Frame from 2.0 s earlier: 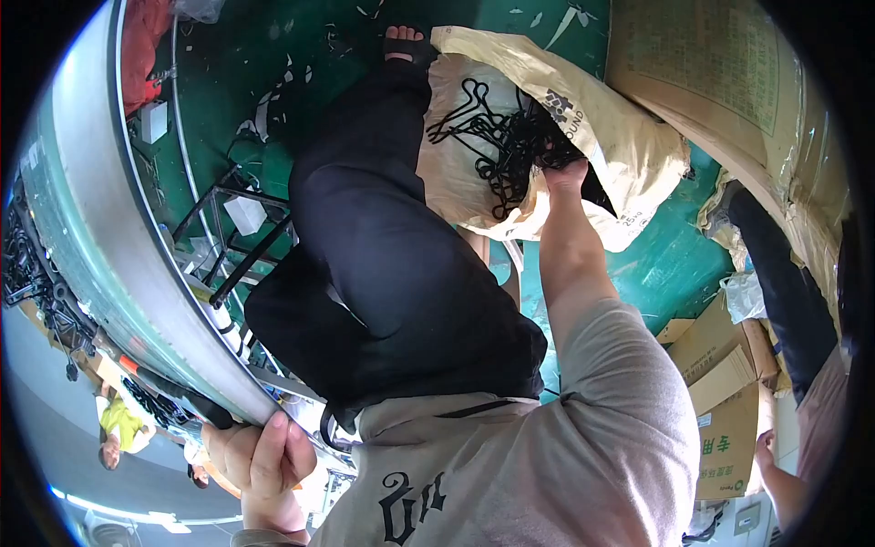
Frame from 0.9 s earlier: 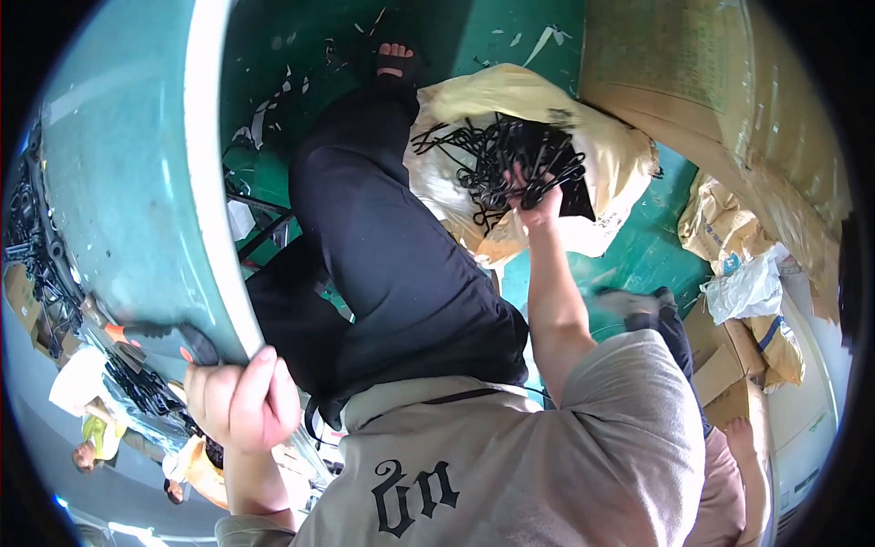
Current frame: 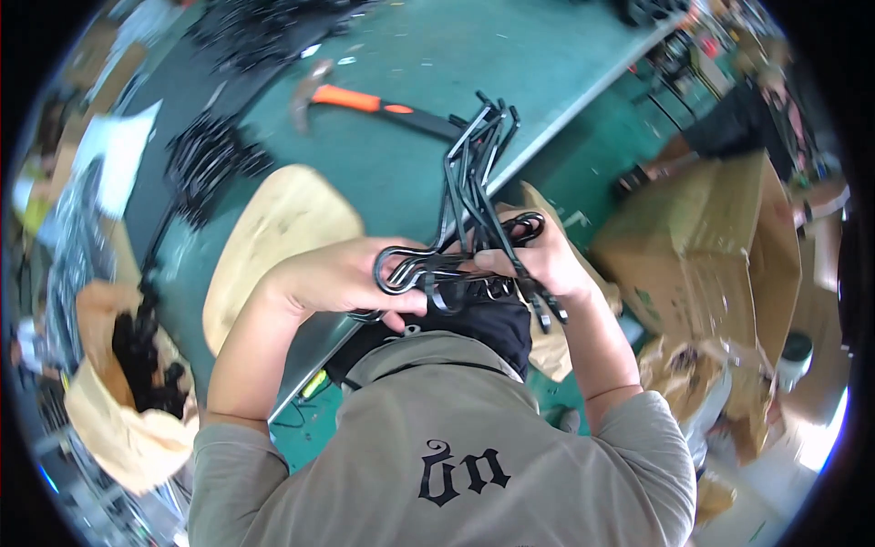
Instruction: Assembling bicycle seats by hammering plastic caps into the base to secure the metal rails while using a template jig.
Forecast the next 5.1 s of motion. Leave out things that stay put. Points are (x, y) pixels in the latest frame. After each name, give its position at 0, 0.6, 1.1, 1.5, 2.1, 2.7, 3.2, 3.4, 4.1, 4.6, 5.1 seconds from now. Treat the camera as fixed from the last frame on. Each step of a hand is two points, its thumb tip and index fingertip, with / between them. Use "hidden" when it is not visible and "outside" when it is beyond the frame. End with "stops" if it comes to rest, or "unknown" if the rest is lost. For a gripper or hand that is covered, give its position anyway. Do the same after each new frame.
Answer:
bunch of black metal seat rails: (472, 232) (286, 175) (280, 162) (281, 264) (268, 282) (284, 275) (287, 198) (275, 216) (258, 266) (292, 168) (358, 76)
left hand: (423, 291)/(432, 271) (268, 368)/(281, 358) (228, 308)/(240, 317) (194, 286)/(172, 221) (214, 354)/(210, 327) (225, 402)/(222, 389) (233, 326)/(232, 319) (220, 339)/(221, 331) (218, 288)/(215, 279) (275, 305)/(272, 295) (193, 356)/(199, 351)
right hand: (472, 262)/(465, 250) (269, 203)/(266, 204) (293, 210)/(292, 208) (309, 271)/(302, 278) (330, 254)/(329, 251) (351, 208)/(335, 206) (331, 161)/(327, 160) (325, 170)/(319, 170) (286, 279)/(303, 287) (308, 186)/(310, 196) (369, 66)/(368, 100)

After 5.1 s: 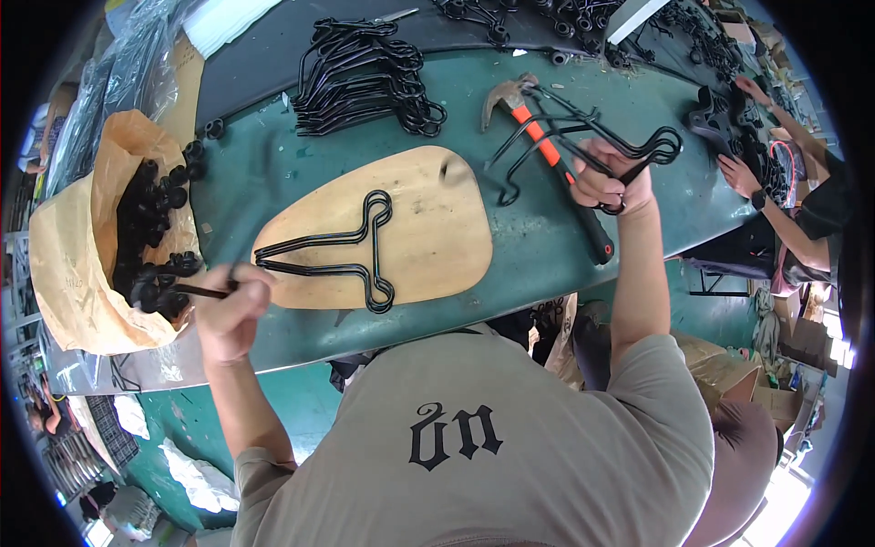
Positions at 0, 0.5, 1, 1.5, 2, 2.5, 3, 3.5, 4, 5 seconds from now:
bunch of black metal seat rails: (581, 144) (462, 177) (477, 189) (461, 183) (468, 189) (410, 225) (328, 264) (349, 280) (354, 269) (365, 66)
left hand: (264, 288)/(270, 284) (361, 299)/(331, 278) (312, 268)/(341, 203) (322, 232)/(322, 220) (305, 276)/(289, 250) (296, 272)/(285, 259) (284, 295)/(274, 241) (310, 294)/(294, 257) (320, 266)/(299, 212) (216, 257)/(202, 244)
right hand: (593, 143)/(577, 171) (478, 179)/(491, 198) (504, 192)/(521, 196) (464, 163)/(471, 128) (434, 155)/(461, 124) (391, 222)/(367, 179) (310, 261)/(276, 228) (339, 297)/(310, 274) (325, 278)/(307, 247) (315, 126)/(298, 74)

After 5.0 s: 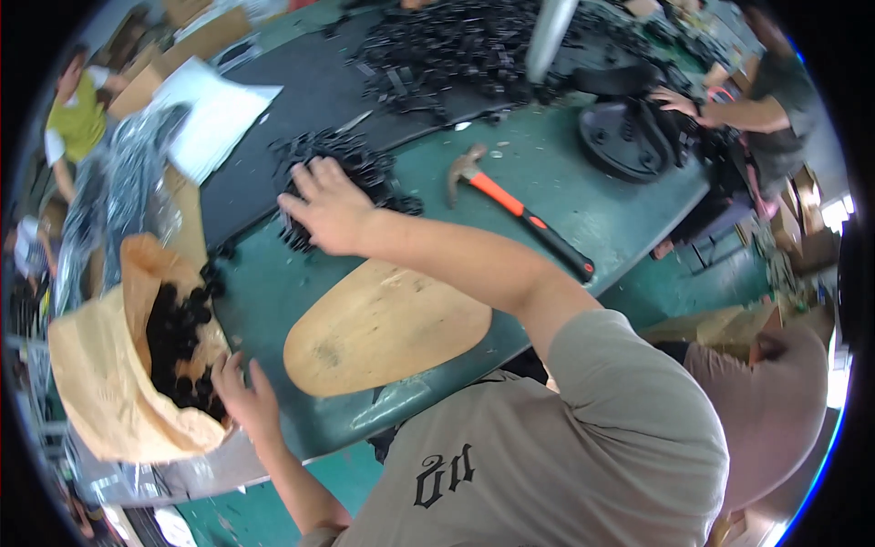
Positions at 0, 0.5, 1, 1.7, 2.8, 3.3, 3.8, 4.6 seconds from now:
claw hammer with orange and black handle: (515, 206) (515, 206) (515, 206) (515, 206) (508, 202) (502, 368) (608, 395) (511, 254)
black bent metal seat rail: hidden hidden (331, 169) (392, 315) (386, 307) (381, 313) (382, 317) (381, 340)
round black plastic cap: hidden hidden (274, 344) (434, 347) (421, 360) stops
left hand: (247, 368)/(231, 358) (221, 362)/(209, 349) (277, 343)/(264, 328) (420, 330)/(413, 327) (349, 283)/(345, 303) (349, 283)/(350, 297) (349, 282)/(351, 300) (298, 291)/(289, 292)
right hand: (307, 239)/(282, 196) (325, 181)/(325, 162) (313, 181)/(302, 169) (426, 367)/(417, 332) (508, 219)/(521, 207) (513, 377)/(521, 375) (551, 397)/(557, 387) (522, 272)/(527, 252)

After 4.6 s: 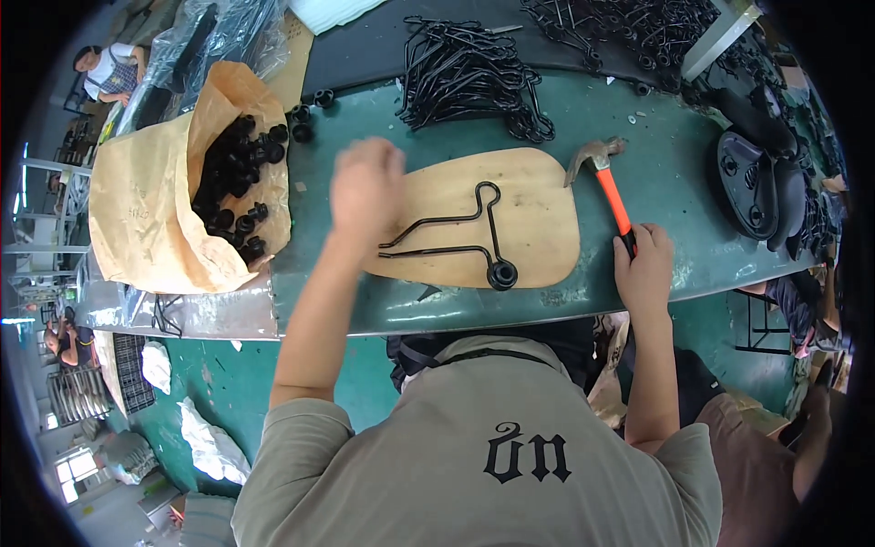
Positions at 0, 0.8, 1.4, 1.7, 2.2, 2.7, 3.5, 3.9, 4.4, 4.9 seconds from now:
claw hammer with orange and black handle: (621, 219) (624, 220) (624, 220) (624, 220) (629, 220) (758, 225) (575, 230) (633, 214) stops
black bent metal seat rail: (462, 235) (462, 235) (469, 235) (475, 233) (477, 229) (476, 229) (483, 224) (482, 230) (503, 231) hidden
round black plastic cap: (502, 275) (502, 275) (502, 275) (502, 275) (502, 275) (502, 275) (502, 275) (502, 275) (546, 282) hidden
round black plastic cap: (324, 98) (368, 121) (534, 201) (495, 188) (498, 185) (498, 185) (498, 185) (498, 185) (523, 187) hidden
left hand: (396, 155)/(384, 153) (368, 132)/(362, 130) (463, 201)/(445, 213) (471, 193)/(448, 209) (467, 186)/(450, 199) (434, 181)/(415, 161) (438, 184)/(422, 162) (444, 210)/(442, 188) (467, 246)/(480, 208) (420, 247)/(418, 229)
right hand: (621, 243)/(634, 226) (564, 246)/(572, 216) (531, 214)/(529, 175) (511, 209)/(510, 163) (622, 242)/(639, 235) (736, 252)/(685, 243) (578, 248)/(597, 252) (632, 233)/(642, 233) (527, 236)/(515, 256) (628, 136)/(655, 103)

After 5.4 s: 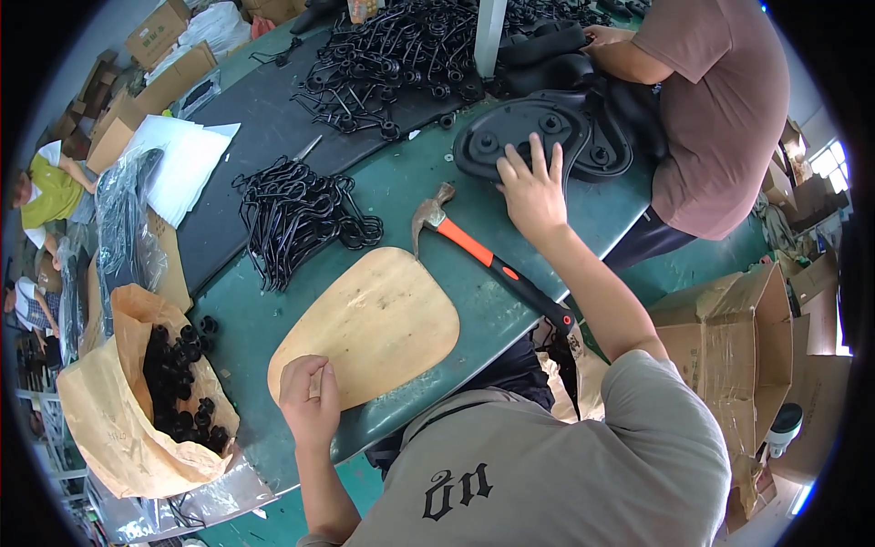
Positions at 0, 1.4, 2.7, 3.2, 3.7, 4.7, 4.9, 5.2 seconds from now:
claw hammer with orange and black handle: (487, 257) (487, 257) (487, 257) (482, 251) (475, 374) (492, 266) (490, 272) (463, 280)
black bent metal seat rail: hidden hidden (339, 324) (353, 329) (350, 335) (359, 336) (354, 346) (354, 346)
round black plastic cap: hidden (227, 329) (376, 338) (388, 363) stops
round black plastic cap: hidden hidden (209, 328) (209, 328) (209, 328) (209, 328) (209, 328) (223, 307)
black bicycle seat: (524, 138) (442, 144) stops
left hand: (324, 369)/(322, 365) (234, 332)/(221, 319) (315, 355)/(309, 324) (333, 306)/(329, 327) (325, 308)/(325, 329) (340, 314)/(337, 333) (285, 307)/(279, 311) (227, 305)/(221, 296)
right hand: (504, 183)/(505, 161) (397, 296)/(378, 265) (392, 347)/(370, 297) (487, 263)/(501, 239) (490, 376)/(494, 371) (501, 270)/(514, 263) (506, 277)/(511, 261) (476, 298)/(476, 278)

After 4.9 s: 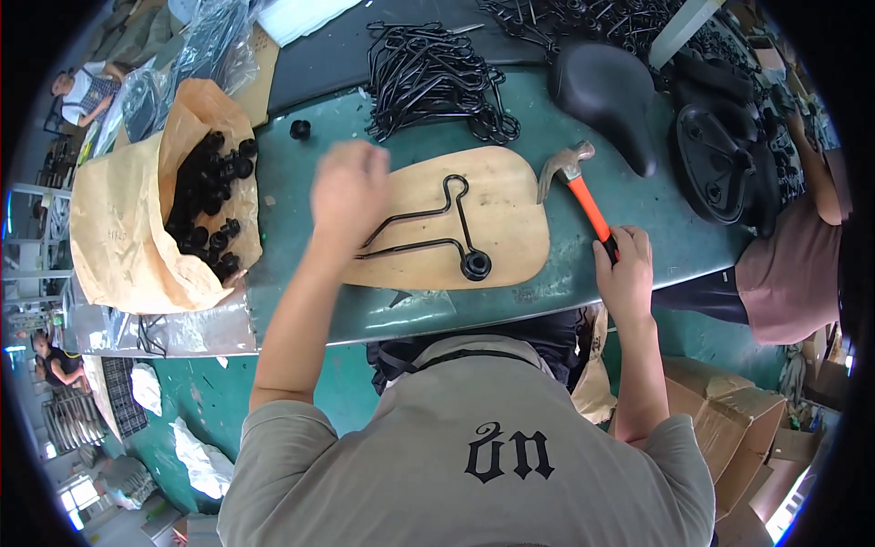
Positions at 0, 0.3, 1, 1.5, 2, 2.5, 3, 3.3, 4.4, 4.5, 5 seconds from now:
claw hammer with orange and black handle: (600, 227) (592, 216) (592, 216) (592, 216) (591, 223) (571, 213) (545, 208) (562, 213) (598, 202) (598, 202) hidden
black bent metal seat rail: (435, 228) (435, 228) (443, 224) (446, 219) (444, 218) (454, 216) (451, 217) (449, 217) hidden hidden hidden
round black plastic cap: (301, 130) (304, 131) (493, 187) (461, 174) (461, 174) (461, 174) (461, 174) (461, 174) hidden hidden hidden
left hand: (374, 158)/(364, 160) (304, 135)/(301, 124) (420, 194)/(408, 215) (426, 187)/(416, 203) (404, 167)/(387, 160) (402, 169)/(381, 153) (400, 172)/(380, 151) (407, 170)/(387, 153) (356, 256)/(347, 241) (328, 256)/(320, 244) (237, 211)/(218, 205)
right hand: (601, 242)/(613, 231) (577, 244)/(588, 224) (487, 193)/(486, 167) (528, 201)/(531, 160) (597, 242)/(604, 245) (559, 245)/(565, 249) (543, 228)/(557, 245) (559, 232)/(581, 247) (502, 64)/(507, 52) (475, 80)/(477, 62) (450, 87)/(464, 77)

